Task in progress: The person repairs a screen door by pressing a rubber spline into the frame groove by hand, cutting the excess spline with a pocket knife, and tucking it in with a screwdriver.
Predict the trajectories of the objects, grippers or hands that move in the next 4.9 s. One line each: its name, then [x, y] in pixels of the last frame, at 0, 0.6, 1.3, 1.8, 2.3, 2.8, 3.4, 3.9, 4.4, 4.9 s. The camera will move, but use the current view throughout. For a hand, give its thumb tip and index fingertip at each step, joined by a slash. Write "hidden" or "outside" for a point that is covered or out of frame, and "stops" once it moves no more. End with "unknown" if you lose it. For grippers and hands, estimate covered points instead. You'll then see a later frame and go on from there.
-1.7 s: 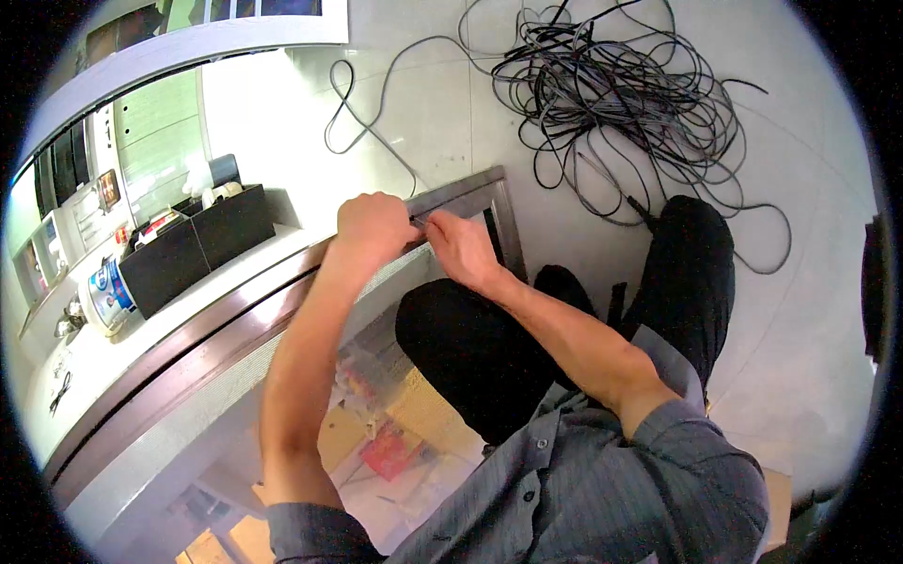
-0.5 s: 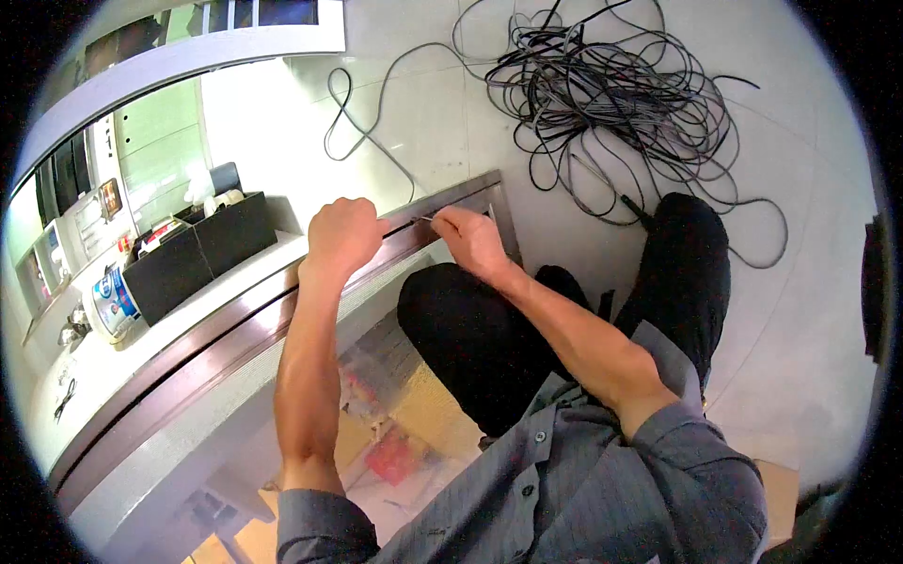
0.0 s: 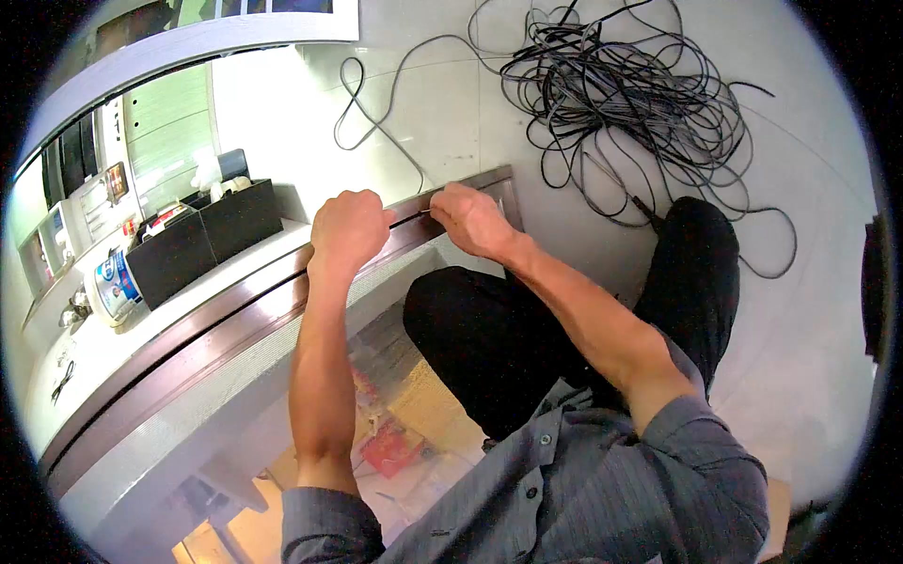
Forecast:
thin metal screwdriver shaft: [427, 213] [429, 212] [429, 211] [426, 210] [430, 209] [430, 214] [417, 207] [424, 194] [426, 204] [421, 204]
left hand: [388, 217]/[367, 225] [391, 216]/[369, 222] [397, 214]/[375, 220] [398, 215]/[377, 220] [400, 213]/[375, 219] [398, 214]/[376, 220] [402, 213]/[377, 214] stops

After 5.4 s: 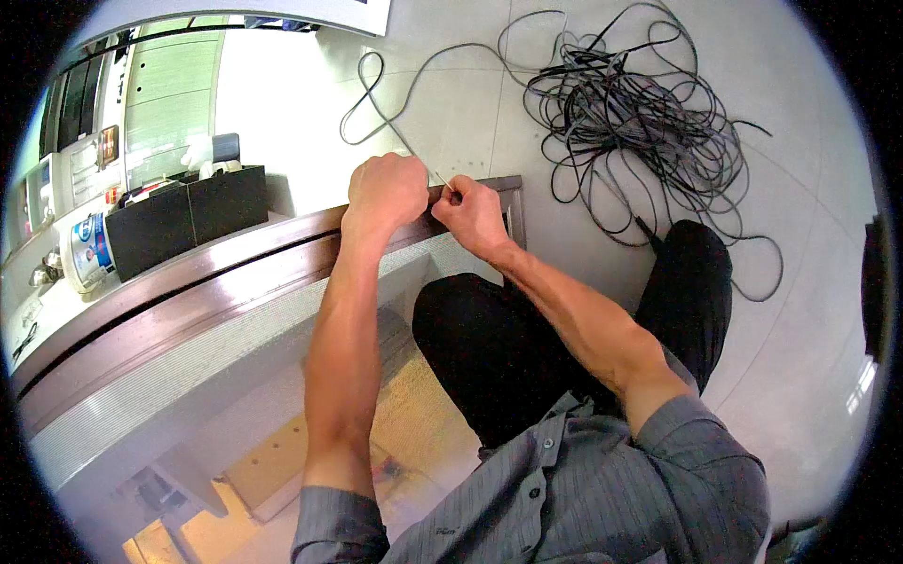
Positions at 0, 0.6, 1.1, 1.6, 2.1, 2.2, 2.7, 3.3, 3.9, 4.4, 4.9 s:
thin metal screwdriver shaft: [451, 192] [486, 196] [526, 234] [602, 257] [526, 212] [490, 204] [417, 211] [409, 205] [415, 212] [417, 212] [421, 200]
black rubber spline: [432, 203] [344, 222] stops
left hand: [416, 194]/[399, 192] [461, 206]/[458, 204] [527, 240]/[530, 235] [606, 264]/[602, 258] [516, 215]/[518, 214] [491, 212]/[494, 205] [463, 227]/[457, 192] [458, 227]/[448, 189] [459, 223]/[447, 192] [457, 223]/[444, 193] [459, 223]/[452, 184]
right hand: [440, 204]/[449, 202] [491, 214]/[490, 207] [530, 239]/[530, 232] [609, 260]/[611, 254] [530, 213]/[535, 207] [498, 209]/[505, 200] [426, 211]/[431, 197] [427, 207]/[417, 194] [424, 211]/[415, 197] [419, 210]/[424, 198] [437, 202]/[428, 192]

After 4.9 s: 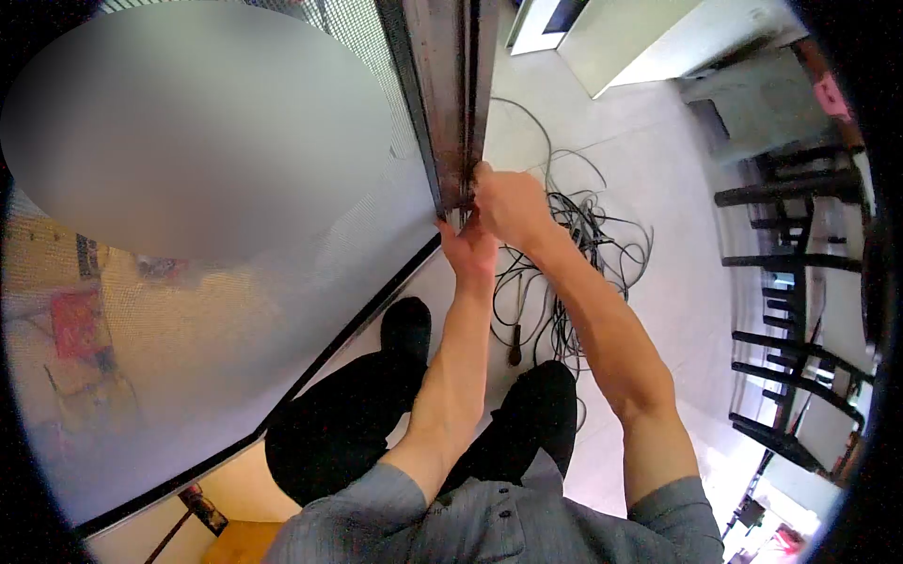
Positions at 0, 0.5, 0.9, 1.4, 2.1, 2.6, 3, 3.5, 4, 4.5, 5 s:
thin metal screwdriver shaft: [474, 182] [475, 195] [475, 191] [479, 200] [473, 197] [474, 201] [469, 219] [489, 293] [477, 313] [477, 315] [484, 312]
left hand: [433, 215]/[465, 189] [432, 215]/[470, 192] [431, 217]/[467, 195] [435, 214]/[467, 196] [442, 223]/[470, 208] [439, 227]/[468, 212] [439, 234]/[467, 226] [466, 242]/[465, 245] [451, 256]/[468, 219] [446, 240]/[478, 189] [437, 230]/[468, 201]
right hand: [483, 197]/[486, 184] [478, 204]/[479, 195] [481, 201]/[483, 200] [487, 210]/[487, 203] [478, 210]/[475, 213] [476, 208]/[473, 213] [476, 226]/[472, 230] [490, 299]/[486, 304] [480, 318]/[475, 321] [479, 321]/[472, 323] [487, 317]/[481, 321]

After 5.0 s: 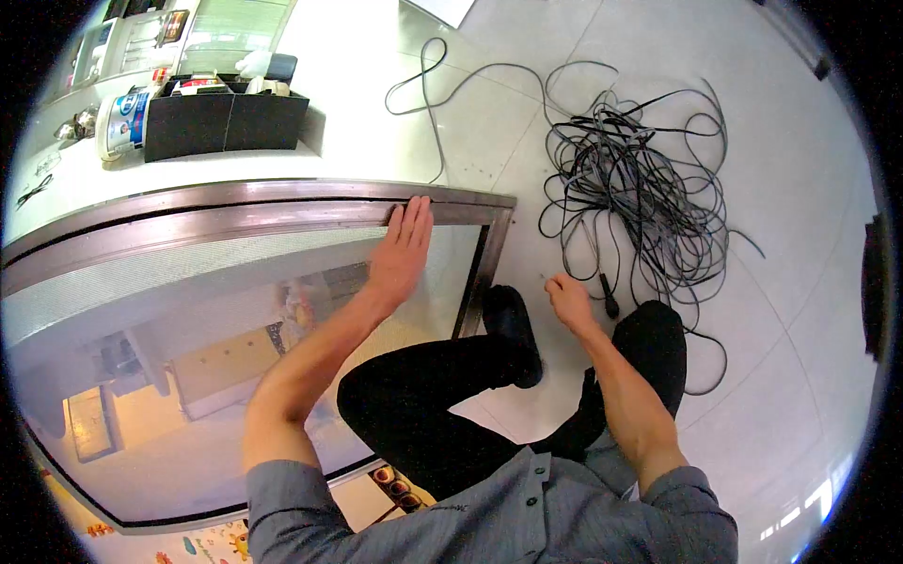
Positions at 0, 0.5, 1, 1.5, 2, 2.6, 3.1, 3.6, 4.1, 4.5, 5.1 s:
thin metal screwdriver shaft: [546, 278] [552, 277] [565, 275] [572, 308] [578, 338] [511, 254] [506, 241] [509, 310] [509, 422] stops
left hand: [416, 245]/[425, 210] [430, 244]/[437, 209] [450, 311]/[460, 287] [409, 383]/[405, 371] [417, 430]/[412, 411] [457, 448]/[479, 425] [445, 450]/[462, 423] [492, 453]/[514, 439] [474, 439]/[482, 428] [414, 545]/[433, 522] [419, 547]/[412, 541]
right hand: [547, 282]/[550, 287] [553, 281]/[555, 284] [565, 275]/[566, 278] [578, 297]/[579, 298] [590, 326]/[592, 320] [532, 255]/[535, 250] [520, 241]/[526, 238] [561, 324]/[570, 315] [556, 489]/[577, 478] outside outside

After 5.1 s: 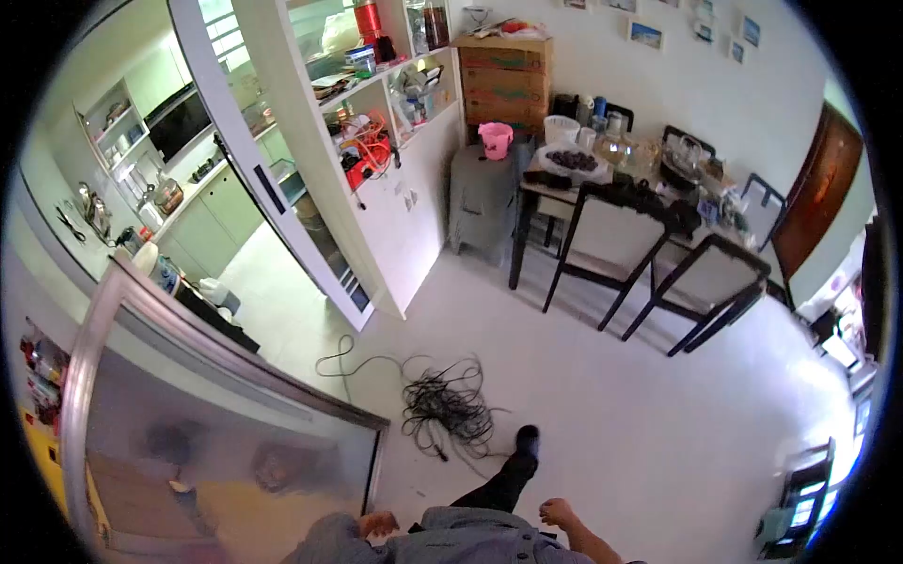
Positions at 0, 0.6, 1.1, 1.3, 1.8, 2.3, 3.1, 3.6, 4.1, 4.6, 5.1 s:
silver folding pocket knife: hidden hidden [366, 70] [365, 69] [365, 73] [400, 128] [407, 217] [432, 254] [386, 264] [331, 250] [271, 254]
left hand: [401, 522]/[396, 528] [451, 283]/[447, 282] [377, 103]/[373, 97] [361, 86]/[357, 82] [358, 89]/[356, 88] [396, 145]/[396, 150] [397, 240]/[398, 243] [429, 276]/[430, 276] [406, 270]/[413, 261] [312, 286]/[311, 297] [99, 262]/[94, 274]
right hand: [536, 516]/[538, 517] [604, 381]/[607, 384] [525, 266]/[527, 269] [503, 246]/[503, 251] [497, 239]/[497, 244] [416, 130]/[405, 129] [424, 217]/[431, 220] [444, 241]/[448, 247] [389, 268]/[387, 278] [334, 261]/[337, 262] [280, 261]/[282, 265]

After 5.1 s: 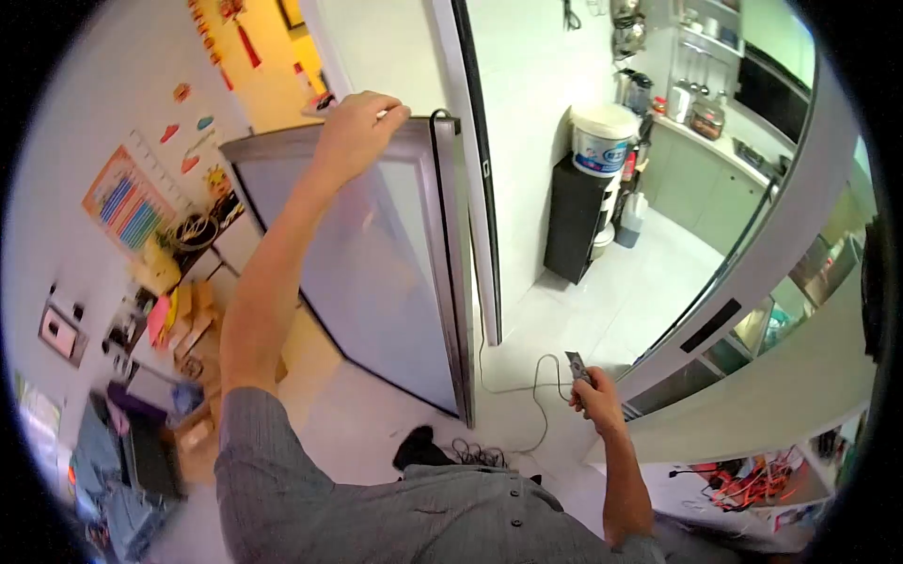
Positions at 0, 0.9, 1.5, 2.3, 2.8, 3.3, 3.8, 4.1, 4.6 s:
silver folding pocket knife: [580, 374] [488, 148] [448, 116] [453, 113] [445, 119] [448, 119] [448, 116] [444, 114] [451, 118]
black rubber spline: [440, 113] [448, 97] [446, 94] [440, 89] [442, 92] [452, 110] [443, 95] stops
left hand: [401, 109]/[396, 105] [435, 110]/[447, 111] [437, 106]/[444, 108] [434, 104]/[437, 107] [436, 107]/[433, 112] [435, 104]/[431, 112] [437, 107]/[433, 112] [431, 109]/[423, 116] [439, 108]/[434, 114]
right hand: [577, 383]/[575, 383] [501, 165]/[502, 150] [479, 125]/[465, 109] [478, 117]/[461, 106] [471, 123]/[460, 113] [478, 123]/[467, 118] [469, 126]/[459, 114] [474, 120]/[462, 112] [481, 131]/[470, 115]

